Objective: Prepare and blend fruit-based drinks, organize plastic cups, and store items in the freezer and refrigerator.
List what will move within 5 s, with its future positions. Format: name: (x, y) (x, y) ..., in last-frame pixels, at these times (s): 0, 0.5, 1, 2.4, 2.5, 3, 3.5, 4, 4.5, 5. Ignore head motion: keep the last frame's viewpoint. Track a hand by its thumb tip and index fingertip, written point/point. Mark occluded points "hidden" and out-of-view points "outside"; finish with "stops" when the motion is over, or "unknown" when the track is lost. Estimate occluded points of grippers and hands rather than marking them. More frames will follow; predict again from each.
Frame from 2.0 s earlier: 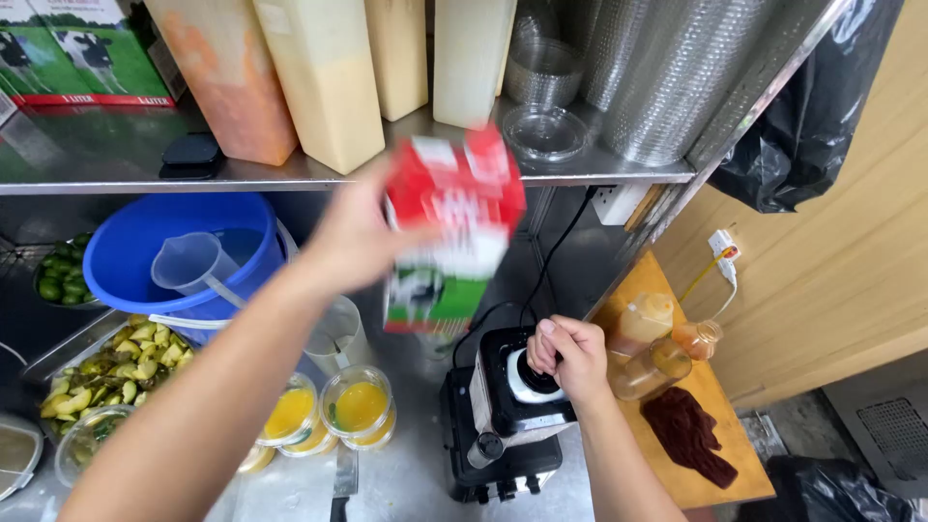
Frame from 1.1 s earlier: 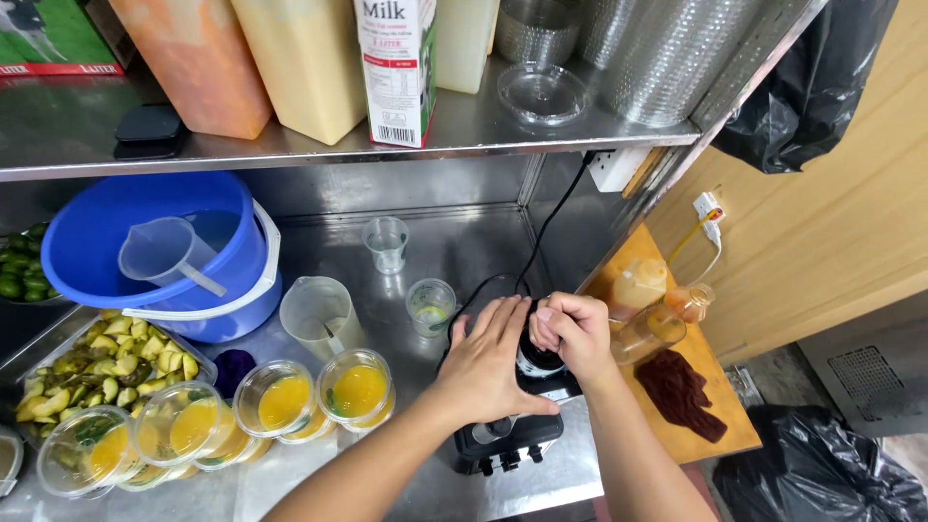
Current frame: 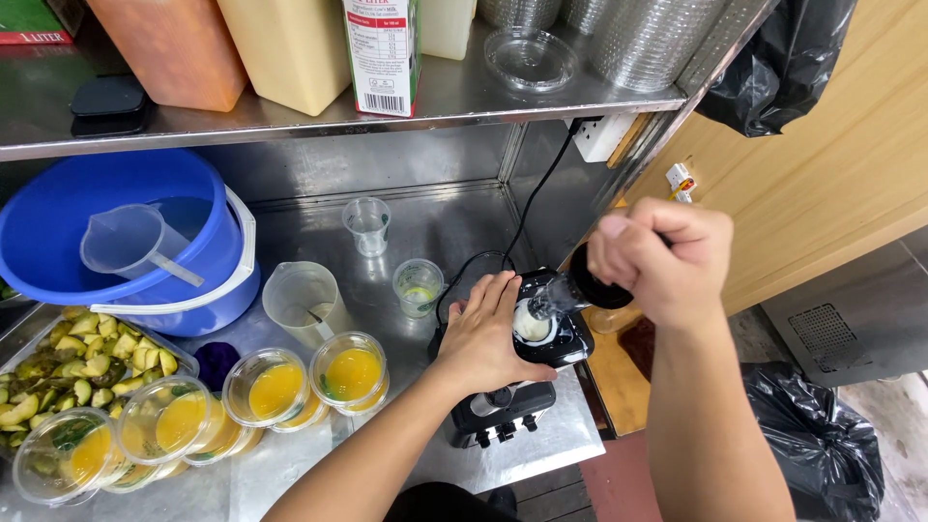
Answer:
black blender tamper: (587, 280) (543, 319) (543, 319) (537, 325) (553, 300) (566, 306) (564, 316) (546, 322) (612, 293) (608, 299)
right hand: (618, 218)/(641, 265) (535, 281)/(560, 306) (532, 280)/(554, 304) (525, 274)/(537, 295) (549, 247)/(564, 273) (574, 261)/(580, 295) (576, 280)/(576, 300) (537, 280)/(561, 305) (653, 231)/(674, 282) (656, 254)/(661, 299)

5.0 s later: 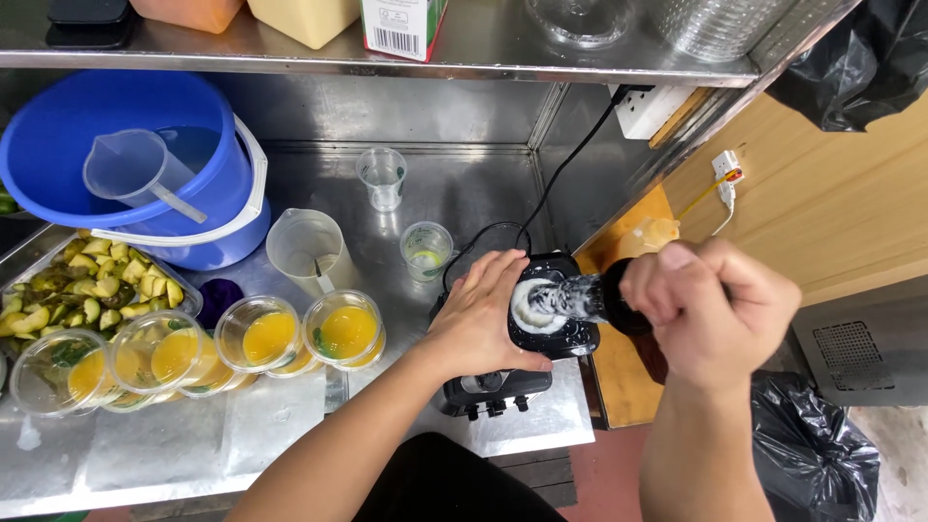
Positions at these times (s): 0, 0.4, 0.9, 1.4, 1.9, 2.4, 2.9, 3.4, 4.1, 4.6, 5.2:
black blender tamper: (605, 296) (566, 300) (542, 306) (557, 288) (567, 282) (567, 284) (538, 295) (523, 311) (556, 317) (536, 308) (537, 290)
right hand: (670, 252)/(667, 304) (605, 256)/(607, 297) (562, 255)/(562, 276) (572, 240)/(586, 279) (572, 249)/(581, 278) (565, 240)/(575, 268) (550, 233)/(557, 260) (522, 266)/(529, 281) (603, 290)/(590, 322) (536, 285)/(538, 301) (510, 216)/(521, 240)

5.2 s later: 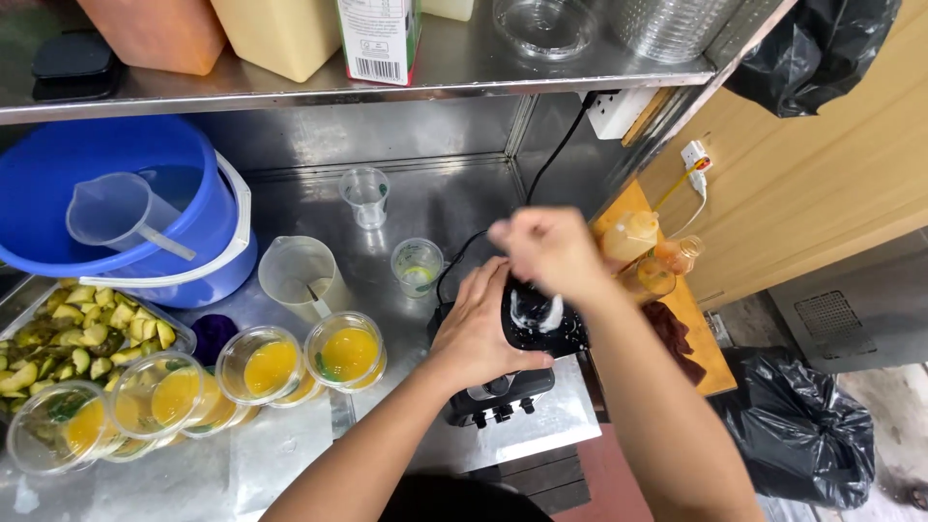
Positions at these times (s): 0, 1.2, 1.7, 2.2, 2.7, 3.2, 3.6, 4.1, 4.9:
black blender tamper: (531, 296) (554, 311) (531, 314) (563, 302) (570, 295) (529, 305) (509, 305) (516, 308) (616, 258)
left hand: (548, 367)/(505, 261) (552, 369)/(507, 264) (547, 372)/(508, 264) (549, 368)/(507, 263) (552, 371)/(511, 265) (553, 372)/(512, 263) (535, 351)/(529, 281) (552, 364)/(507, 261) (551, 361)/(510, 258)
right hand: (496, 227)/(510, 249) (607, 277)/(591, 304) (576, 270)/(556, 300) (593, 264)/(601, 307) (602, 227)/(616, 268) (511, 249)/(532, 277) (470, 274)/(498, 298) (492, 246)/(510, 272) (674, 172)/(690, 233)

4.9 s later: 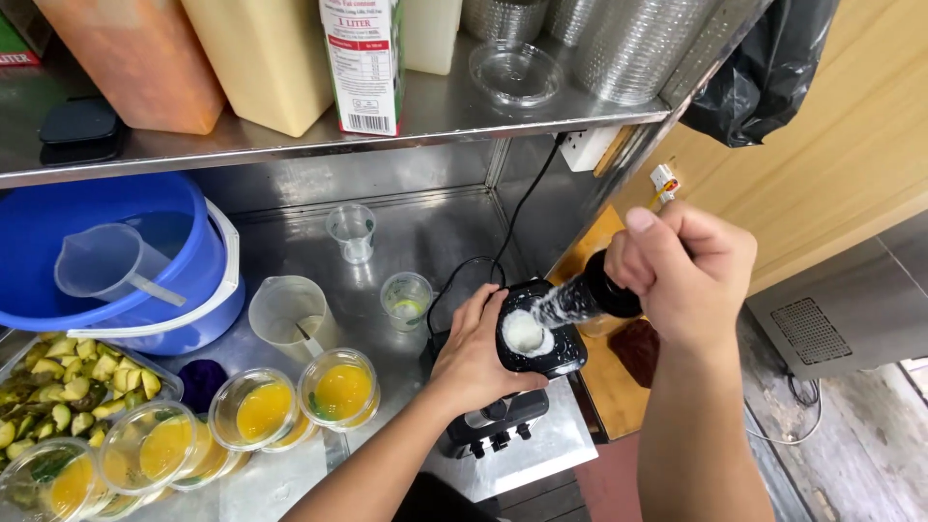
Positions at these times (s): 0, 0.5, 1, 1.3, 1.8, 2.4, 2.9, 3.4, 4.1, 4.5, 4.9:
black blender tamper: (597, 290) (565, 304) (531, 318) (535, 311) (529, 322) (549, 310) (542, 326) (537, 312) (522, 327) (540, 308) (515, 332)
right hand: (644, 212)/(662, 266) (580, 241)/(598, 286) (516, 271)/(531, 305) (506, 269)/(526, 298) (523, 261)/(534, 299) (571, 242)/(584, 284) (535, 288)/(553, 323) (568, 247)/(560, 273) (519, 285)/(529, 313) (556, 237)/(575, 271) (502, 294)/(521, 307)

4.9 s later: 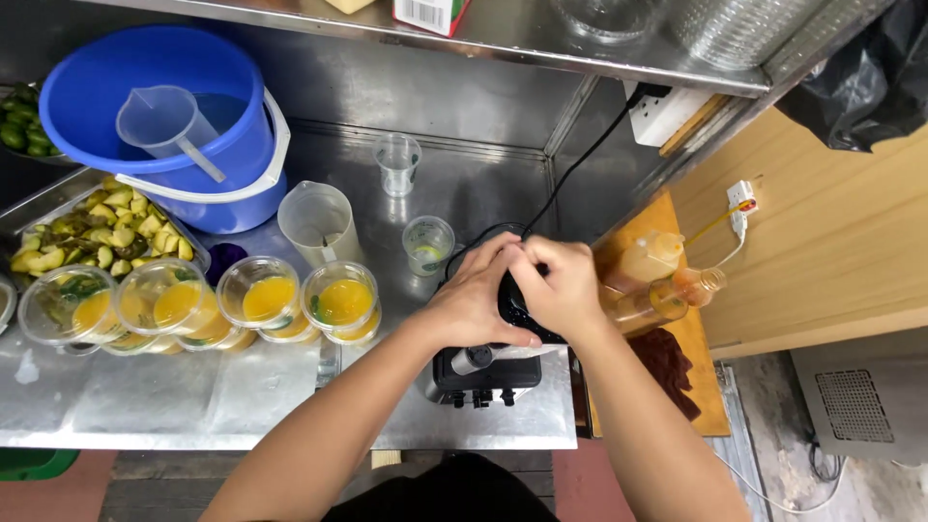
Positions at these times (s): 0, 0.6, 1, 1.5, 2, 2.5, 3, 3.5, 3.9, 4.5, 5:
black blender tamper: (519, 293) (519, 289) (554, 289) (535, 296) (519, 302) (538, 289) (558, 284) (597, 309) (590, 294) (609, 311) (645, 311)
right hand: (517, 250)/(534, 269) (532, 246)/(530, 263) (600, 252)/(592, 288) (549, 272)/(543, 299) (516, 255)/(532, 281) (532, 216)/(536, 249) (584, 201)/(591, 230) (668, 263)/(659, 335) (642, 248)/(636, 307) (700, 271)/(682, 327) (779, 276)/(754, 347)

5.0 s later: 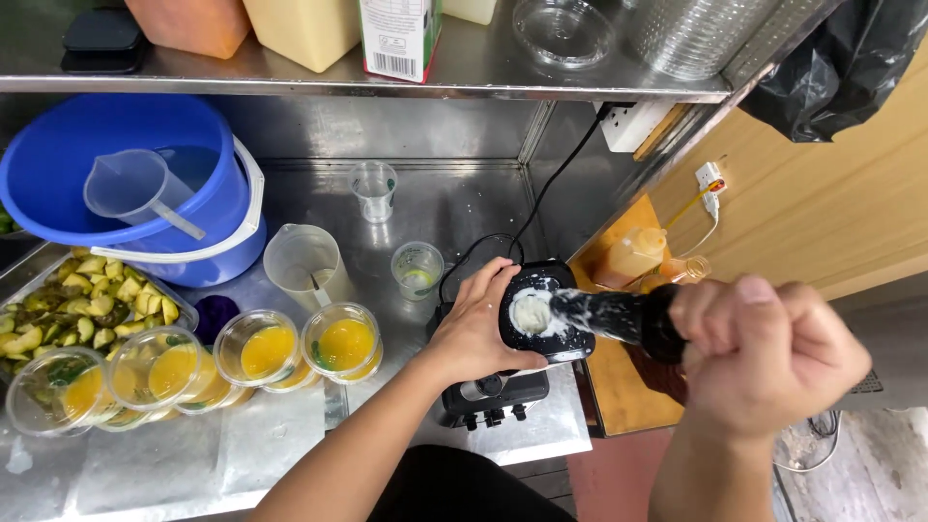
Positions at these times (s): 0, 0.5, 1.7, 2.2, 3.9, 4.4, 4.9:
black blender tamper: (641, 319) (605, 303) (587, 282) (560, 311) (538, 301) stops
left hand: (540, 371)/(512, 268) (543, 373)/(515, 271) (540, 371)/(513, 270) (541, 371)/(513, 269) (519, 330)/(502, 269) unknown
right hand: (766, 282)/(753, 351) (674, 241)/(678, 297) (637, 212)/(648, 263) (605, 277)/(606, 305) (845, 124)/(828, 126) unknown

